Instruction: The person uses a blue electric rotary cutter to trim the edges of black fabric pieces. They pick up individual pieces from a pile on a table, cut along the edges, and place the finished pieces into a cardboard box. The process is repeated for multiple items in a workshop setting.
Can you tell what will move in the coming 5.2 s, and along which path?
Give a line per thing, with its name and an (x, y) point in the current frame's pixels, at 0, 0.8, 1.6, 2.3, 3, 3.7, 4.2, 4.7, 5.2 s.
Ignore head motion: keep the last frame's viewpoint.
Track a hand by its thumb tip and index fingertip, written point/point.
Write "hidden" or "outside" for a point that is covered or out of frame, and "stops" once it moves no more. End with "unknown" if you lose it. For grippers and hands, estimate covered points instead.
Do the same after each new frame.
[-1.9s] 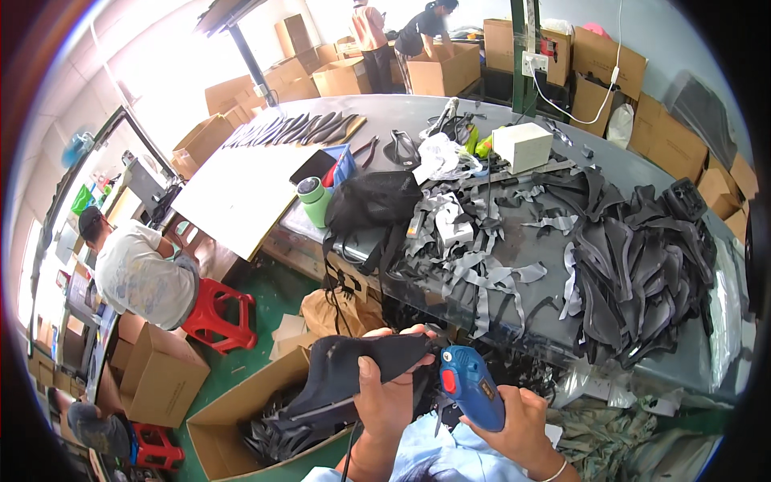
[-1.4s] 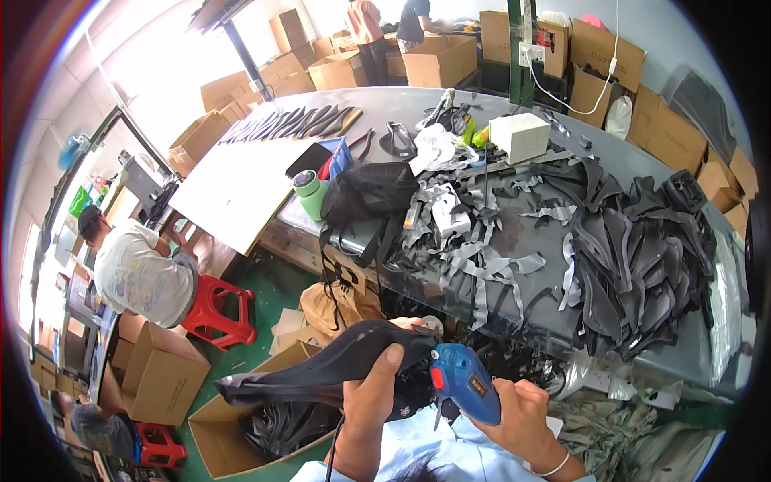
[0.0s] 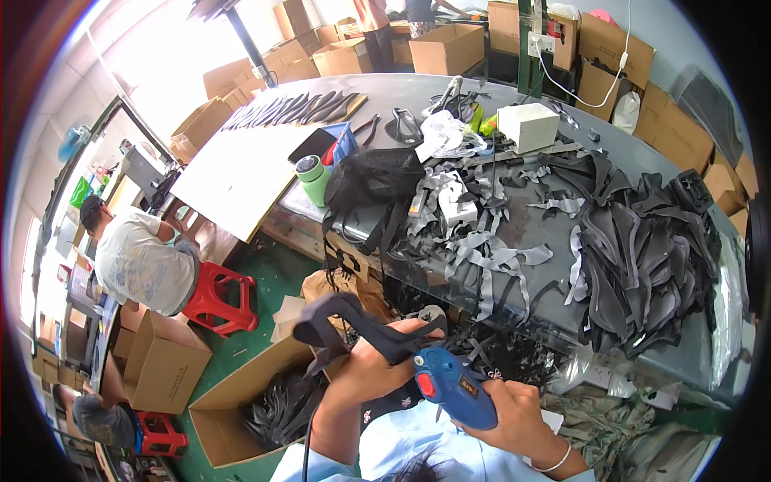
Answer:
blue electric rotary cutter: (454, 387) (472, 356) (470, 369) (484, 371) (470, 383) (468, 386) (467, 387) (456, 396) (465, 383)
black saddle-shaped fabric piece: (355, 328) (387, 346) (372, 371) (347, 353) (333, 355) (335, 351) (334, 350) (349, 361) (374, 345)
left hand: (424, 357)/(434, 331) (447, 397)/(460, 364) (401, 328)/(400, 300) (411, 339)/(420, 321) (419, 357)/(438, 335) (425, 362)/(441, 340) (421, 365)/(438, 344) (433, 378)/(453, 357) (366, 330)/(354, 298)
right hand: (458, 422)/(482, 390) (456, 404)/(488, 366) (461, 414)/(493, 378) (487, 404)/(512, 380) (484, 409)/(502, 391) (481, 412)/(499, 395) (485, 410)/(501, 393) (471, 424)/(488, 399) (468, 416)/(491, 389)

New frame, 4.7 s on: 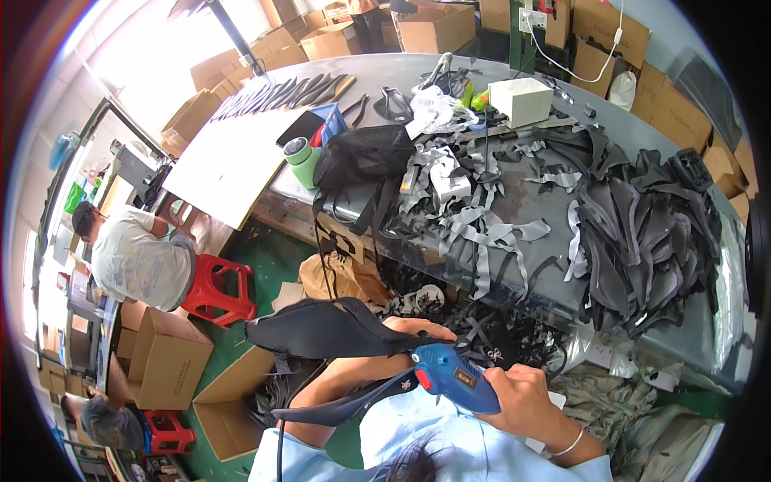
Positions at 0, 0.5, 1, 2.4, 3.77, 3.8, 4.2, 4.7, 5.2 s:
blue electric rotary cutter: (455, 377) (464, 364) (457, 367) (451, 375) (574, 255) (566, 257) (485, 327) (475, 339) (467, 351)
black saddle-shaped fabric piece: (343, 343) (367, 325) (369, 339) (389, 343) (482, 304) (475, 304) (385, 294) (358, 291) (350, 297)
left hand: (431, 359)/(451, 336) (357, 310)/(345, 276) (377, 326)/(358, 301) (402, 347)/(425, 322) (451, 378)/(451, 362) (464, 376)/(465, 356) (397, 311)/(398, 284) (386, 326)/(388, 294) (396, 327)/(404, 302)
right hand: (471, 406)/(488, 380) (469, 398)/(491, 370) (454, 404)/(480, 374) (460, 405)/(481, 379) (535, 290)/(556, 273) (524, 295)/(547, 279) (466, 370)/(503, 340) (465, 377)/(497, 351) (478, 381)/(496, 355)

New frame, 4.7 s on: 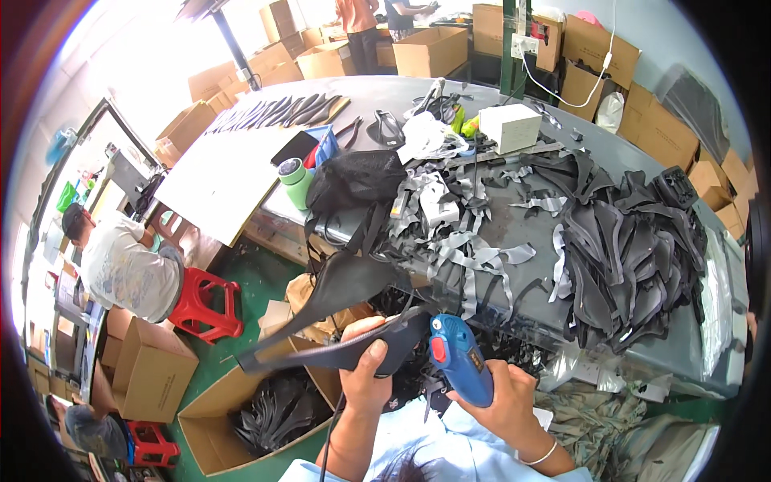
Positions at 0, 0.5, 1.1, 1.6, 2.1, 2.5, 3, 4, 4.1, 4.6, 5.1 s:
blue electric rotary cutter: (461, 359) (454, 370) (502, 342) (498, 333) (507, 339) (499, 345) (539, 366) (550, 323) (547, 324) (555, 330) (528, 286)
black saddle-shaped fabric piece: (349, 313) (341, 319) (414, 381) (289, 402) (285, 382) hidden hidden hidden hidden hidden hidden
black saddle-shaped fabric piece: hidden hidden hidden hidden hidden hidden (534, 212) (534, 212) (534, 212) (538, 202) (498, 233)
stack of black fabric pieces: (594, 275) (594, 275) (594, 275) (594, 275) (594, 275) (594, 275) (594, 275) (548, 268) (556, 267) stops
left hand: (376, 347)/(378, 317) (386, 349)/(394, 324) (411, 395)/(421, 396) (287, 412)/(290, 411) (284, 389)/(286, 391) (374, 385)/(374, 388) (567, 291)/(557, 302) (514, 232)/(498, 235) (537, 227)/(513, 229) (520, 217)/(514, 222) (470, 258)/(480, 252)
right hand: (452, 396)/(483, 370) (465, 399)/(482, 374) (478, 381)/(508, 358) (481, 369)/(506, 353) (488, 374)/(512, 353) (478, 379)/(507, 360) (514, 388)/(541, 377) (521, 346)/(549, 337) (519, 348)/(548, 340) (525, 351)/(551, 343) (504, 314)/(524, 307)

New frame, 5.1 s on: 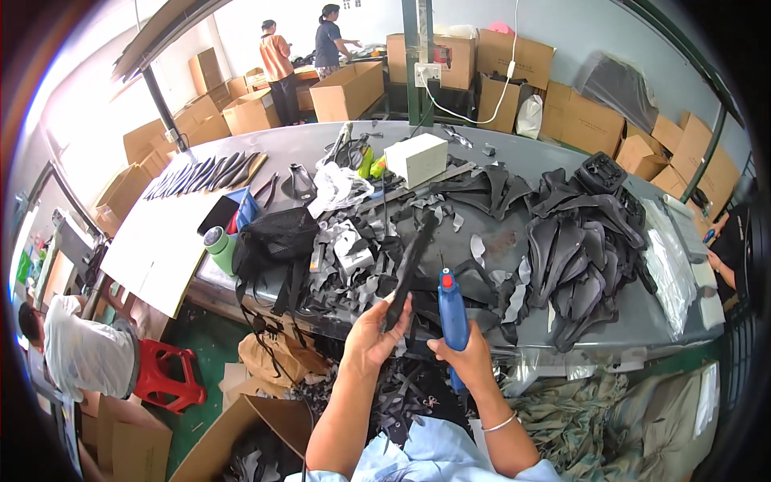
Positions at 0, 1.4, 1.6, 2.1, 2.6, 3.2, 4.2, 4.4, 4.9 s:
blue electric rotary cutter: (453, 313) (453, 326) (448, 329) (448, 332) (446, 334) (447, 332) (365, 422) (370, 411) (416, 333)
black saddle-shaped fabric piece: (410, 271) (388, 377) (383, 380) (384, 384) (384, 386) (377, 397) (307, 373) (327, 372) (368, 404)
left hand: (389, 299)/(399, 291) outside unknown
right hand: (433, 344)/(455, 333) (430, 369)/(452, 346) (428, 371)/(448, 348) (427, 375)/(448, 352) (428, 377)/(446, 353) (423, 377)/(447, 350) (372, 462)/(392, 427) (377, 448)/(397, 409) (393, 391)/(413, 353)

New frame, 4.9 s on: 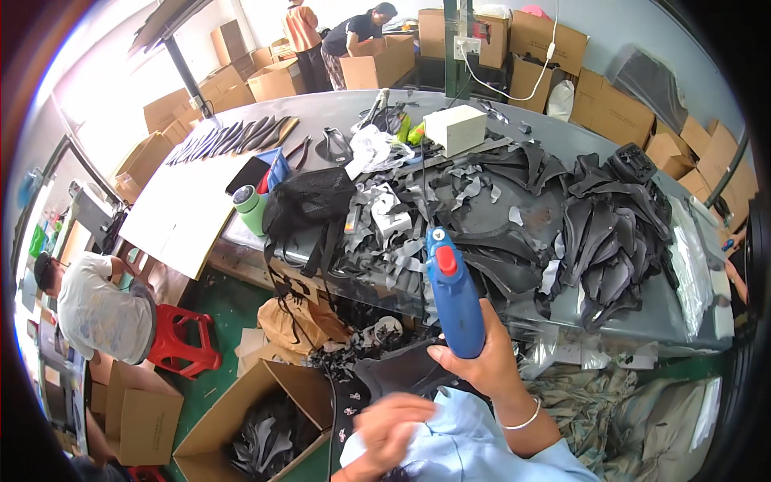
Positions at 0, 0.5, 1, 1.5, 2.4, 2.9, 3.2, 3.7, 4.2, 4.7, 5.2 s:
blue electric rotary cutter: (455, 296) (422, 359) (406, 384) (411, 381) (402, 387) (403, 386) (397, 396) (395, 403) (393, 375) (417, 372) (416, 376)
black saddle-shaped fabric piece: (404, 371) (306, 376) (300, 393) (272, 387) (277, 405) (256, 369) (283, 355) (321, 379) (332, 353) (310, 398) (301, 405)
left hand: (407, 414)/(420, 415) (298, 370)/(316, 326) (300, 390)/(310, 345) (290, 365)/(312, 338) (330, 366)/(318, 345) (341, 371)/(343, 347) (353, 373)/(357, 351) (380, 373)/(378, 353) (349, 369)/(368, 349) (322, 348)/(316, 319) (351, 359)/(348, 329)
right hand: (428, 357)/(450, 318) (414, 406)/(442, 368) (407, 423)/(427, 388) (428, 416)/(437, 383) (416, 423)/(427, 390) (425, 415)/(432, 387) (419, 426)/(425, 398) (409, 443)/(413, 405) (405, 419)/(417, 380) (420, 413)/(441, 375) (424, 416)/(443, 379)

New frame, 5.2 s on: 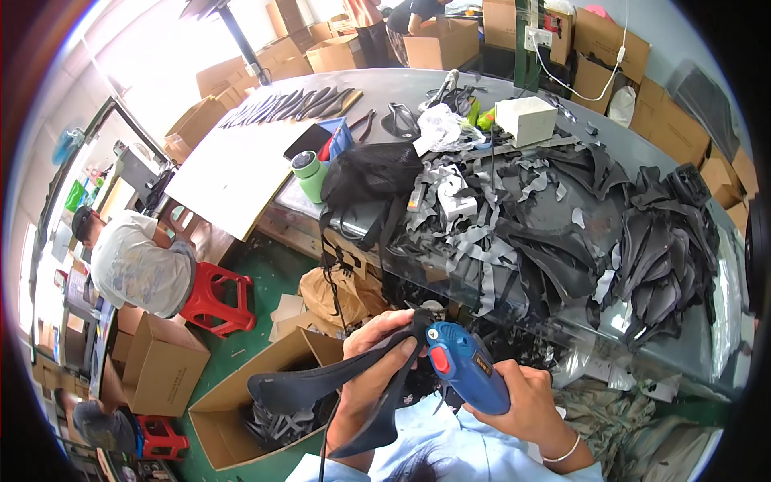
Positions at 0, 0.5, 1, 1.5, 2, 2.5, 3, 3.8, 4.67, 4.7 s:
blue electric rotary cutter: (467, 368) (478, 371) (463, 384) (459, 370) (482, 340) (469, 385) (458, 386) (453, 379) (449, 388) (454, 383)
black saddle-shaped fabric piece: (349, 383) (330, 360) (322, 366) (302, 364) (379, 357) (354, 333) (359, 342) (367, 361) (384, 359) (398, 356)
left hand: (412, 342)/(412, 310) (410, 349)/(421, 330) (423, 363)/(443, 341) (379, 337)/(368, 281) (450, 364)/(454, 327) (331, 298)/(330, 283) (353, 320)/(338, 291) (383, 352)/(364, 323) (416, 374)/(425, 341) (417, 377)/(425, 344)
right hand: (467, 410)/(493, 375) (499, 399)/(509, 378) (488, 411)/(498, 388) (475, 402)/(488, 376) (468, 387)/(494, 350) (479, 412)/(494, 387) (462, 420)/(482, 394) (453, 417)/(475, 386) (464, 419)/(482, 389) (466, 415)/(486, 385)

